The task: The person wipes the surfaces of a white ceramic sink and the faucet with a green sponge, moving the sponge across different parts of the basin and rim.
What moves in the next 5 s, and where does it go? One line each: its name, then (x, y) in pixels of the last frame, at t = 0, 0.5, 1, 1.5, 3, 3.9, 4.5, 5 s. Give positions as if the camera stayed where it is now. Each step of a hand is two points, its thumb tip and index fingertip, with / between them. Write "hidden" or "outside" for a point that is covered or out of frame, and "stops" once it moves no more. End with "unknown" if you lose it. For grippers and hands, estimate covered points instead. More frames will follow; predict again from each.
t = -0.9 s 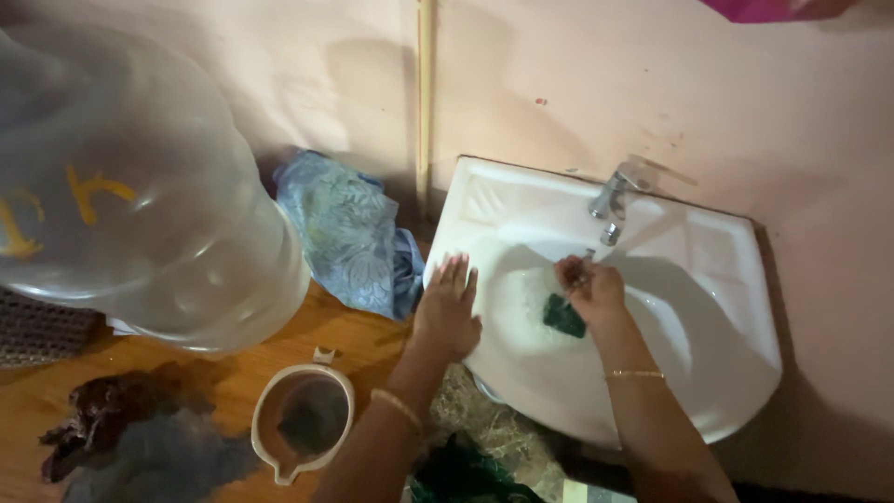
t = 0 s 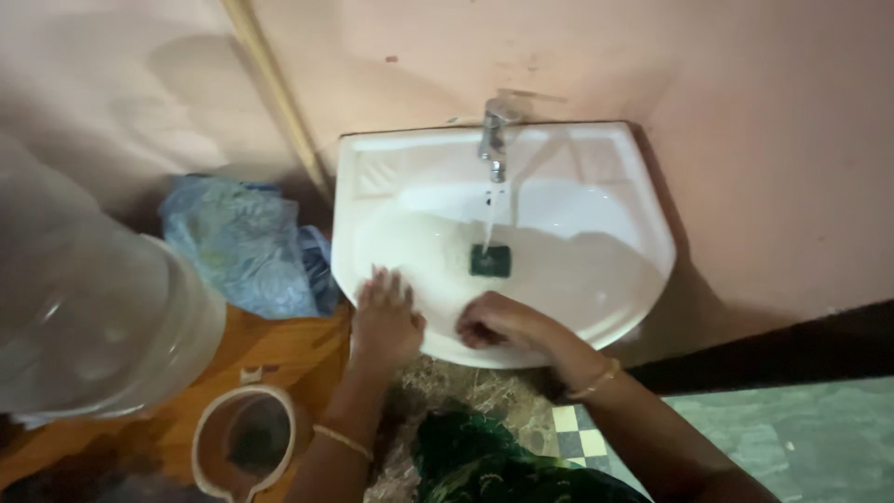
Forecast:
left hand: (421, 312)/(409, 284) (524, 351)/(522, 351) (413, 314)/(409, 302) (414, 319)/(402, 286) (416, 317)/(405, 298) (562, 336)/(552, 318) (425, 321)/(419, 299) (416, 301)/(406, 310)
right hand: (465, 320)/(467, 336) (538, 325)/(552, 331) (524, 231)/(518, 241) (427, 257)/(427, 262) (490, 205)/(483, 206) (614, 266)/(613, 255) (556, 307)/(558, 286) (477, 308)/(458, 281)

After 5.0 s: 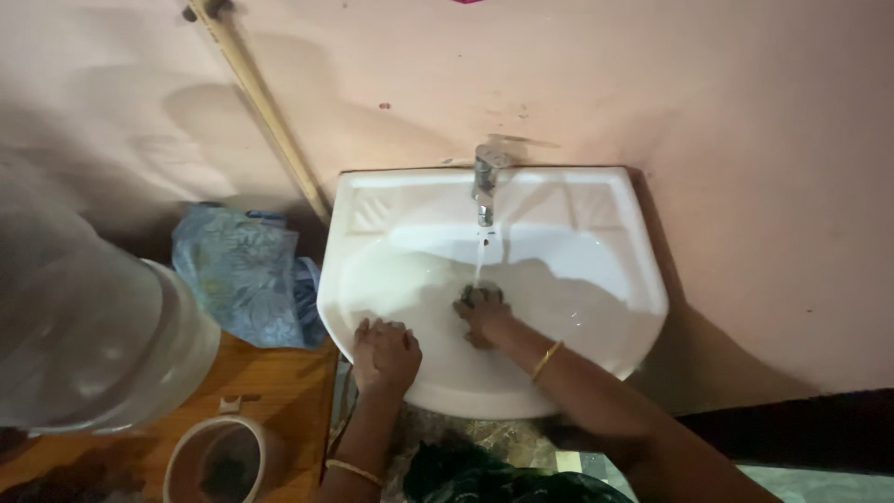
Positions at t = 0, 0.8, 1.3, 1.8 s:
green sponge: (479, 295) (448, 354) stops
left hand: (408, 332)/(398, 339) (401, 336)/(390, 326) (400, 337)/(394, 334) (390, 332)/(380, 317)
right hand: (474, 339)/(457, 309) (463, 376)/(444, 348) (494, 224)/(504, 204) (478, 211)/(495, 181)

